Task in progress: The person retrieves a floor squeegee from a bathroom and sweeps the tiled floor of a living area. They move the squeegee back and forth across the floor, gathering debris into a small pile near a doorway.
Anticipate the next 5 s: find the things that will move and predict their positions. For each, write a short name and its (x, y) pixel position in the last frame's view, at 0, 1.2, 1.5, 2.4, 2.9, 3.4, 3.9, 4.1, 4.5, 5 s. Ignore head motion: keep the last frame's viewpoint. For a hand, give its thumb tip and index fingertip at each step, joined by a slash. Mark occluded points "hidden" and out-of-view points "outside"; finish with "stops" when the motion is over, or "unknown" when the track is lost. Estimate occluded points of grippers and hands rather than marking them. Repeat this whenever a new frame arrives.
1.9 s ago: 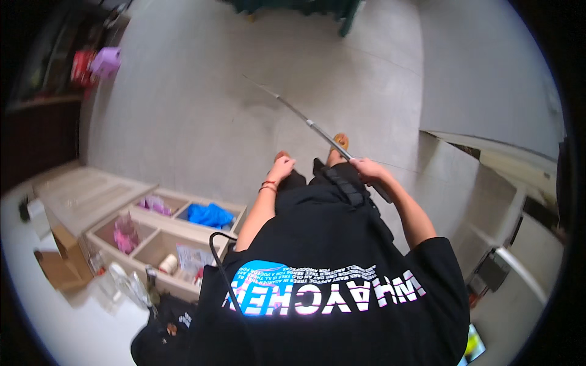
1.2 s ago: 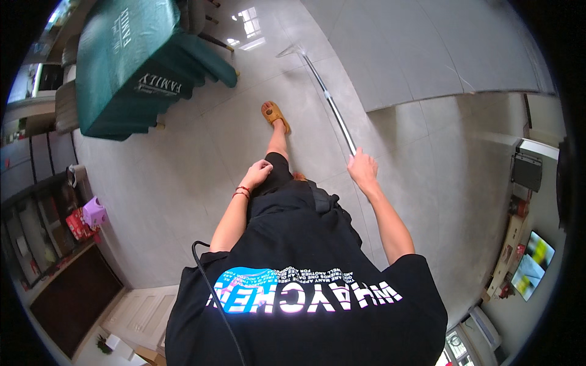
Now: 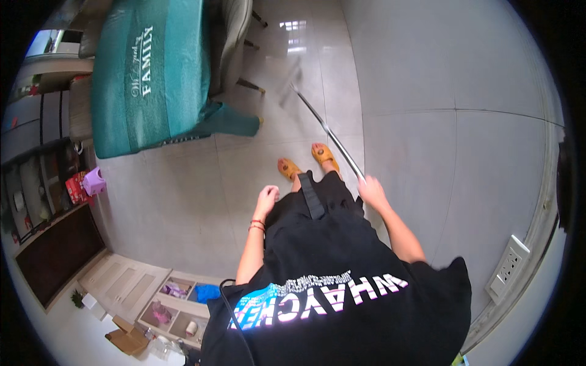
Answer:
long-handled gray floor squeegee: (325, 127) (285, 27) (278, 24) outside outside outside (332, 91) (329, 106) (336, 78) (323, 82)
left hand: (276, 189)/(278, 190) (272, 112)/(273, 115) (268, 109)/(269, 113) (271, 108)/(272, 113) (271, 126)/(272, 131) (263, 121)/(265, 126) (255, 122)/(254, 126) (263, 117)/(262, 120) (276, 137)/(274, 143) (317, 103)/(315, 112)
right hand: (359, 178)/(364, 181) (301, 55)/(304, 63) (282, 61)/(287, 64) (337, 28)/(340, 38) outside (306, 2)/(308, 6) (331, 137)/(334, 149) (323, 156)/(322, 166) (324, 115)/(322, 121) (311, 126)/(307, 131)

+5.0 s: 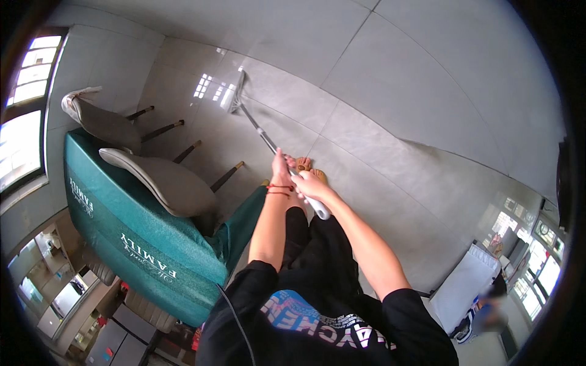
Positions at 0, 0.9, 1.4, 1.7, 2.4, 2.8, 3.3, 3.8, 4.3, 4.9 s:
long-handled gray floor squeegee: (260, 131) (251, 116) (318, 162) (288, 150) (356, 212) (372, 245) (363, 212) (374, 263) (380, 198) (383, 214)
left hand: (279, 147)/(286, 156) (262, 141)/(273, 151) (340, 191)/(340, 202) (312, 181)/(322, 191) (362, 236)/(359, 243) (365, 265)/(361, 272) (359, 232)/(353, 238) (361, 279)/(352, 281) (351, 205)/(344, 209) (361, 228)/(352, 226)
right hand: (294, 178)/(297, 183) (284, 174)/(284, 164) (359, 229)/(355, 223) (332, 222)/(330, 212) (374, 276)/(372, 268) (370, 305)/(369, 296) (370, 276)/(369, 266) (357, 315)/(357, 307) (351, 245)/(348, 242) (362, 267)/(358, 264)

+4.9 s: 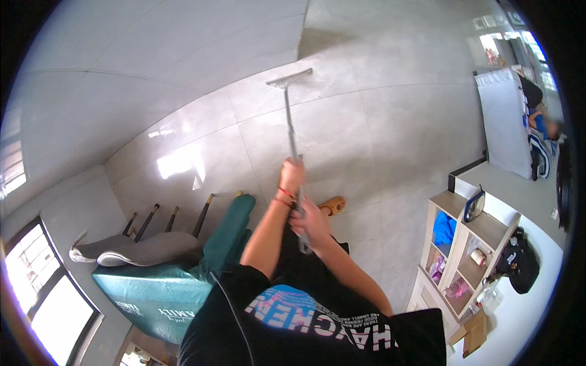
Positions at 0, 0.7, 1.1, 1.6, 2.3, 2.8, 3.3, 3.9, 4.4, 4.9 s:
long-handled gray floor squeegee: (291, 131) (379, 208) (373, 271) (388, 266) (379, 269) (395, 259) (375, 296) (379, 284) (374, 281) (384, 311)
left hand: (301, 160)/(295, 166) (375, 235)/(368, 239) (364, 290)/(357, 286) (366, 225)/(360, 222) (369, 278)/(360, 277) (381, 268)/(374, 267) (361, 221)/(361, 217) (410, 195)/(405, 192) (422, 175)/(418, 172) (421, 196)/(417, 192)
right hand: (304, 198)/(296, 198) (379, 271)/(376, 265) (366, 323)/(363, 317) (374, 308)/(370, 301) (378, 319)/(375, 312) (389, 310)/(386, 303) (354, 333)/(352, 327) (356, 320)/(353, 316) (350, 311)/(347, 308) (373, 327)/(370, 324)

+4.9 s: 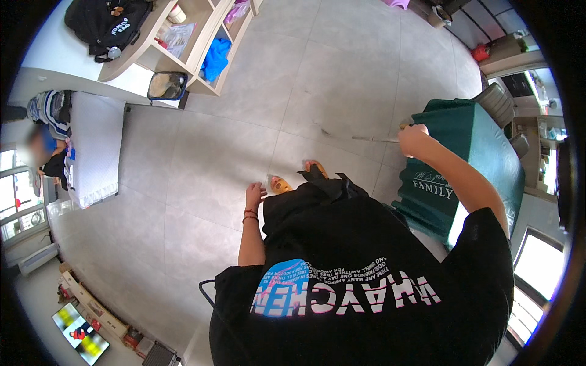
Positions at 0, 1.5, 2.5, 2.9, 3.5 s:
long-handled gray floor squeegee: (385, 140) (393, 139) (375, 154) (373, 149) (362, 129)
left hand: (260, 183)/(261, 184) (279, 183)/(279, 185) (276, 187)/(277, 190) (276, 185)/(276, 187) (272, 185)/(273, 188)
right hand: (410, 151)/(408, 144) (433, 169)/(429, 161) (397, 185)/(396, 194) (399, 189)/(403, 196) (409, 184)/(414, 182)

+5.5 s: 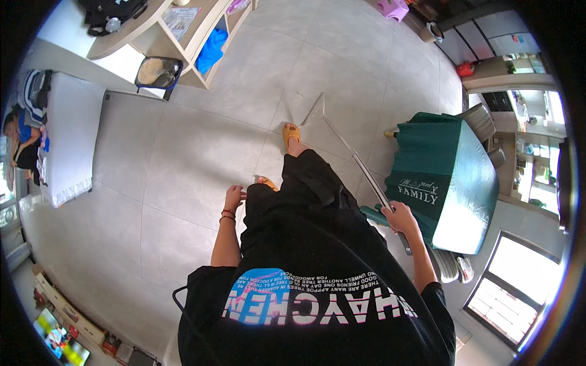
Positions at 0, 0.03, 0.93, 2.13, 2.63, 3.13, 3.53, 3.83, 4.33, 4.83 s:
long-handled gray floor squeegee: (355, 156) (355, 154) (353, 112) (327, 209) (307, 209) (263, 266) (304, 237) (276, 231) (208, 281) (231, 239)
left hand: (242, 186)/(243, 187) (241, 186)/(242, 187) (255, 198)/(256, 200) (232, 232)/(231, 232) (207, 266)/(207, 265) (190, 262)/(192, 261) (171, 276)/(172, 276) (161, 284)/(162, 284) (143, 264)/(145, 264) (131, 279)/(132, 279)
right hand: (385, 208)/(390, 210) (386, 208)/(391, 209) (378, 153)/(371, 158) (335, 236)/(334, 248) (307, 247)/(307, 256) (269, 305)/(271, 310) (292, 263)/(285, 272) (268, 275)/(272, 276) (208, 318)/(210, 322) (228, 266)/(225, 273)

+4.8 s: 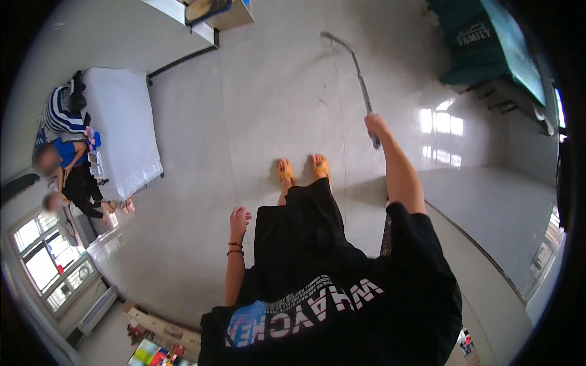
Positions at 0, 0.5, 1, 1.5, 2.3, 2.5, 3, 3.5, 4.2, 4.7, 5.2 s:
long-handled gray floor squeegee: (360, 78) (349, 167) (322, 236) (331, 223) (308, 202) (270, 192) (194, 126) (179, 59) (209, 161) (149, 106) (164, 108)
left hand: (245, 208)/(247, 209) (253, 231)/(255, 231) (245, 247)/(247, 246) (238, 257)/(239, 256) (231, 253)/(233, 253) (221, 243)/(223, 243) (193, 222)/(194, 220) (146, 180)/(150, 181) (135, 174)/(138, 176) (138, 167)/(141, 168) (152, 204)/(156, 204)
right hand: (368, 115)/(368, 130) (362, 225)/(369, 224) (333, 278)/(334, 283) (340, 266)/(340, 271) (333, 264)/(341, 265) (306, 260)/(314, 261) (209, 173)/(221, 181) (166, 92)/(164, 101) (201, 218)/(205, 229) (172, 119)/(181, 118) (190, 125)/(195, 125)

